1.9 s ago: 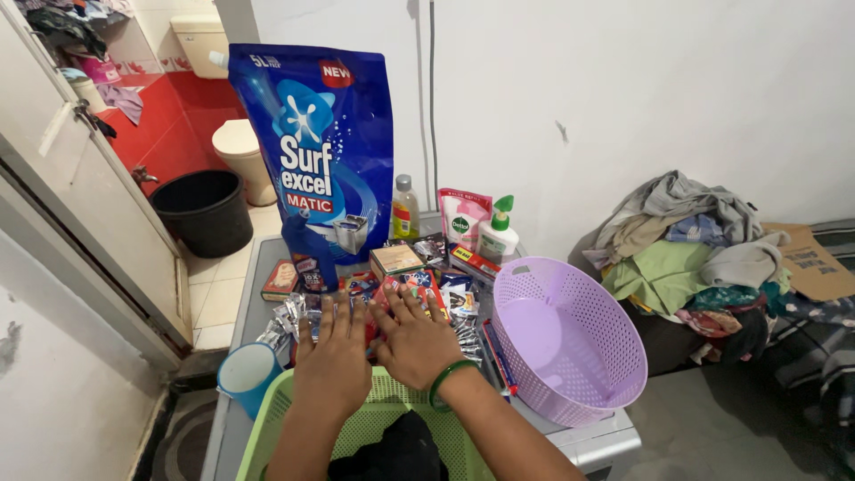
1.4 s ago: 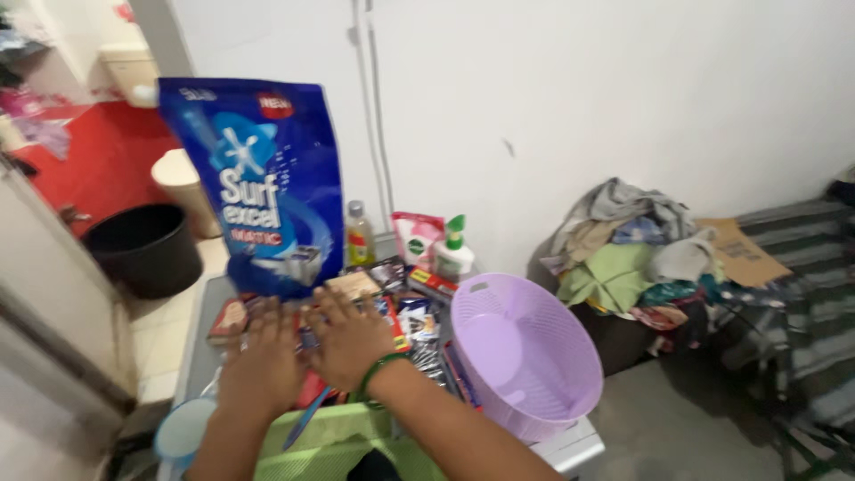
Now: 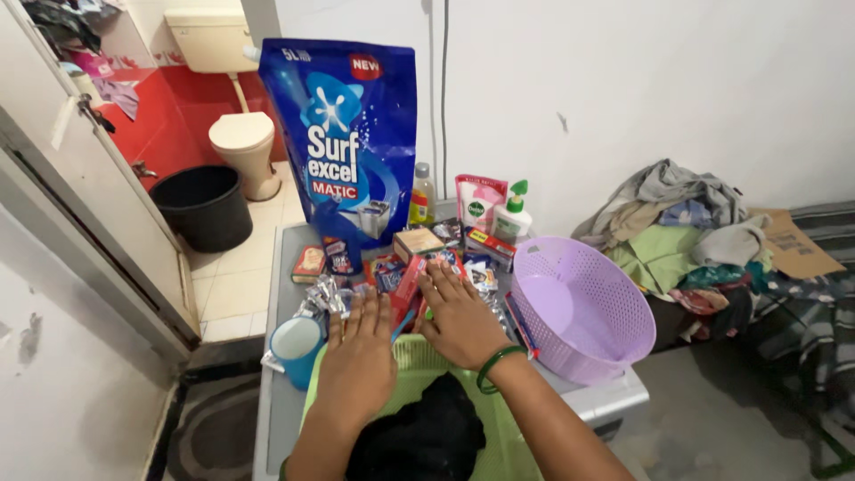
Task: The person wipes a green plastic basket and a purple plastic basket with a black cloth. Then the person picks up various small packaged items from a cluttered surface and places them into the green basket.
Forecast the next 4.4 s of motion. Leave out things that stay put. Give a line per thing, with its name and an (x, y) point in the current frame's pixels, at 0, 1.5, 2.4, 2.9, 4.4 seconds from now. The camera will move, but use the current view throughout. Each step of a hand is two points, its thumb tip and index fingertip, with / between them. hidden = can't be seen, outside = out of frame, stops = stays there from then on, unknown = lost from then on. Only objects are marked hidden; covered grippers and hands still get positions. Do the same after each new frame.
green plastic basket: (417, 421) (417, 421) (424, 419) (406, 418) (432, 413)
black cloth: (421, 434) (419, 396) (429, 426) (401, 415) (481, 423)
left hand: (384, 346)/(379, 295) (412, 382)/(403, 355) (322, 435)/(306, 392) (313, 427)/(299, 396) (499, 356)/(474, 316)
right hand: (422, 320)/(426, 272) (464, 431)/(475, 358) (410, 476)/(369, 436) (384, 440)/(359, 402) (456, 454)/(432, 408)

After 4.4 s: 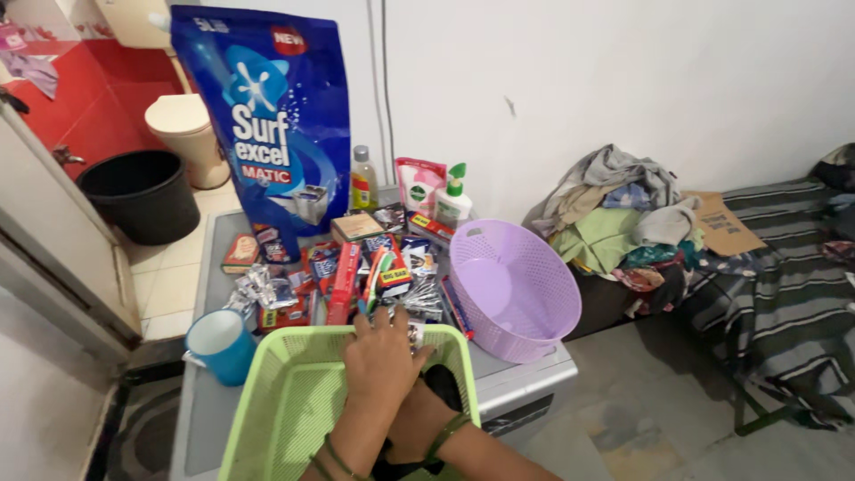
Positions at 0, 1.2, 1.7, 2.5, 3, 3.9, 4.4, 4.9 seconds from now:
green plastic basket: (347, 417) (347, 417) (347, 417) (368, 425) (223, 422) (374, 264) (408, 280) (433, 298)
black cloth: (425, 414) (404, 379) (359, 436) (332, 463) (184, 475) (369, 241) (380, 297) (396, 279)
left hand: (424, 349)/(399, 309) (327, 322)/(354, 290) (313, 354)/(310, 322) (252, 472)/(249, 417) outside/(94, 405) (268, 338)/(238, 276) (329, 347)/(293, 293) (341, 360)/(313, 305)
right hand: (384, 449)/(361, 404) (404, 381)/(398, 332) (350, 452)/(338, 399) outside/(302, 430) outside/(152, 448) (350, 260)/(350, 187) (387, 357)/(349, 286) (386, 335)/(367, 253)

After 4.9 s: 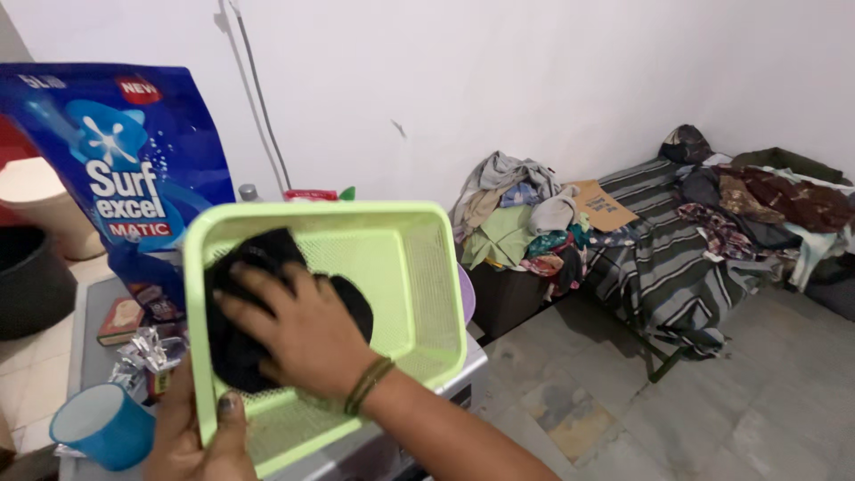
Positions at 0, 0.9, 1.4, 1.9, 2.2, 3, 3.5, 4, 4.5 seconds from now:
green plastic basket: (325, 321) (311, 340) (298, 342) (302, 347) (295, 350) (340, 336) (265, 337) (168, 290) (203, 290)
black cloth: (271, 310) (257, 314) (243, 314) (311, 298) (250, 380) (312, 303) (277, 456) (264, 392) (216, 421)
left hand: (228, 401)/(190, 354) (196, 427)/(172, 374) (200, 432)/(161, 399) (206, 439)/(171, 401) (224, 428)/(198, 381) (245, 441)/(217, 405) (226, 437)/(224, 407) (52, 344)/(3, 282) (166, 364)/(76, 328)
right hand: (272, 366)/(233, 292) (271, 356)/(220, 300) (250, 371)/(225, 298) (316, 332)/(306, 269) (253, 450)/(200, 418) (334, 339)/(310, 285) outside/(228, 436) (265, 432)/(261, 379) (241, 465)/(228, 418)

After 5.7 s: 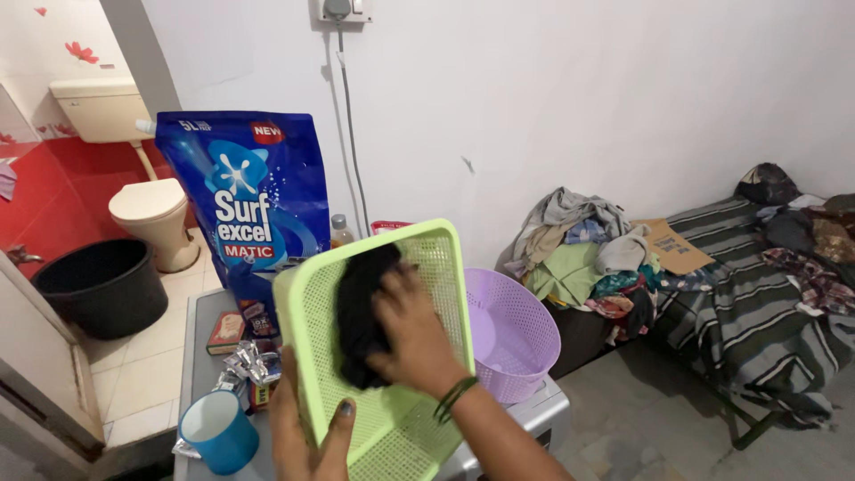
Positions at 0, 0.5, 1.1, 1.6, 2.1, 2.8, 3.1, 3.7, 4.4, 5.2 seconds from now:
green plastic basket: (378, 350) (392, 347) (389, 345) (375, 336) (360, 340) (342, 347) (328, 332) (289, 352) (317, 332) (337, 341)
black cloth: (367, 314) (359, 330) (368, 324) (342, 358) (381, 350) (396, 395) (369, 425) (377, 419) (365, 422) (278, 457)
left hand: (346, 406)/(287, 361) (363, 402)/(299, 353) (365, 406)/(295, 360) (357, 405)/(282, 365) (340, 408)/(278, 371) (319, 408)/(255, 371) (316, 424)/(235, 390) (270, 420)/(196, 381) (291, 348)/(231, 274) (267, 440)/(210, 391)
right hand: (373, 365)/(373, 303) (370, 374)/(365, 317) (378, 364)/(381, 305) (352, 401)/(339, 351) (380, 383)/(406, 311) (404, 410)/(393, 373) outside/(326, 447) (383, 448)/(361, 407) (366, 457)/(363, 420) outside/(285, 465)

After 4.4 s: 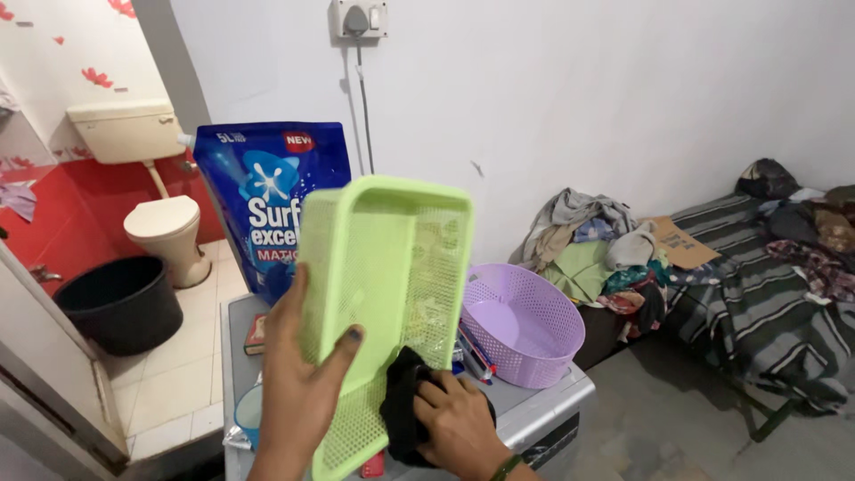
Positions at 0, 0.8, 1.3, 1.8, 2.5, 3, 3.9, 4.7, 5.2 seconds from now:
green plastic basket: (381, 314) (378, 333) (413, 330) (421, 326) (409, 339) (419, 333) (436, 353) (418, 341) (442, 334)
black cloth: (417, 405) (344, 437) (470, 355) (441, 363) (460, 347) (409, 397) (495, 397) (457, 386) (565, 285)
left hand: (359, 329)/(300, 264) (324, 428)/(265, 386) (372, 413)/(315, 359) (381, 399)/(312, 361) (373, 421)/(299, 383) (384, 412)/(311, 388) (343, 431)/(322, 395) (349, 427)/(335, 415) (332, 378)/(301, 350)
right hand: (420, 437)/(415, 402) (372, 467)/(351, 445) (455, 365)/(440, 331) (452, 397)/(427, 387) (465, 362)/(438, 340) (436, 440)/(402, 390) (482, 428)/(494, 371) (484, 431)/(483, 410) (556, 295)/(565, 269)

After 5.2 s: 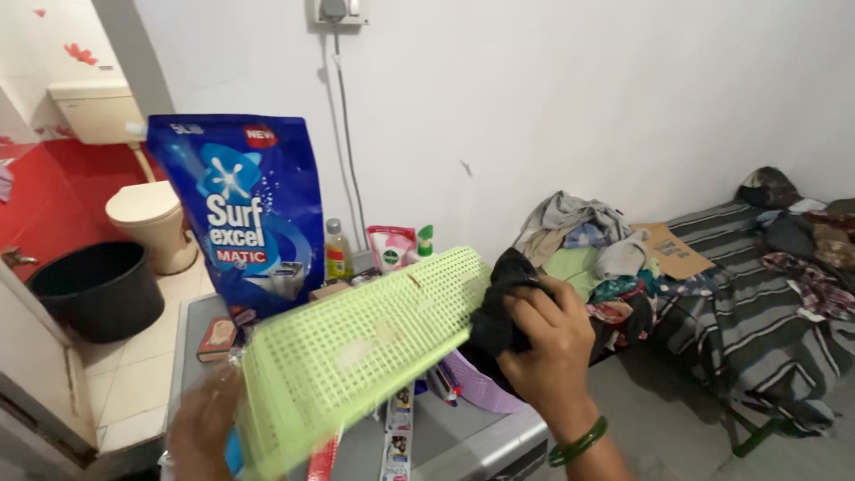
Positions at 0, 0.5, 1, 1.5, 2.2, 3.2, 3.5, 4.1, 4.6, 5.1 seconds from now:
green plastic basket: (361, 358) (384, 333) (310, 345) (355, 277) (370, 300) (370, 300) (370, 300) (370, 300) (370, 300) (349, 291)
black cloth: (505, 310) (532, 332) (554, 395) (570, 399) (551, 409) (526, 458) (499, 467) (444, 422) (410, 360) (489, 311)
left hand: (252, 392)/(222, 359) (388, 408)/(364, 390) (373, 376)/(354, 340) (388, 351)/(388, 346) (463, 371)/(452, 344) (483, 469)/(488, 461) (477, 452)/(475, 454) (441, 433)/(418, 412) (392, 347)/(376, 331) (369, 333)/(362, 324)
right hand: (495, 320)/(505, 292) (527, 316)/(553, 289) (570, 403)/(587, 374) (541, 404)/(520, 387) (556, 409)/(526, 392) (547, 406)/(553, 385) (496, 467)/(477, 435) (485, 448)/(452, 407) (428, 394)/(419, 337) (493, 302)/(524, 263)

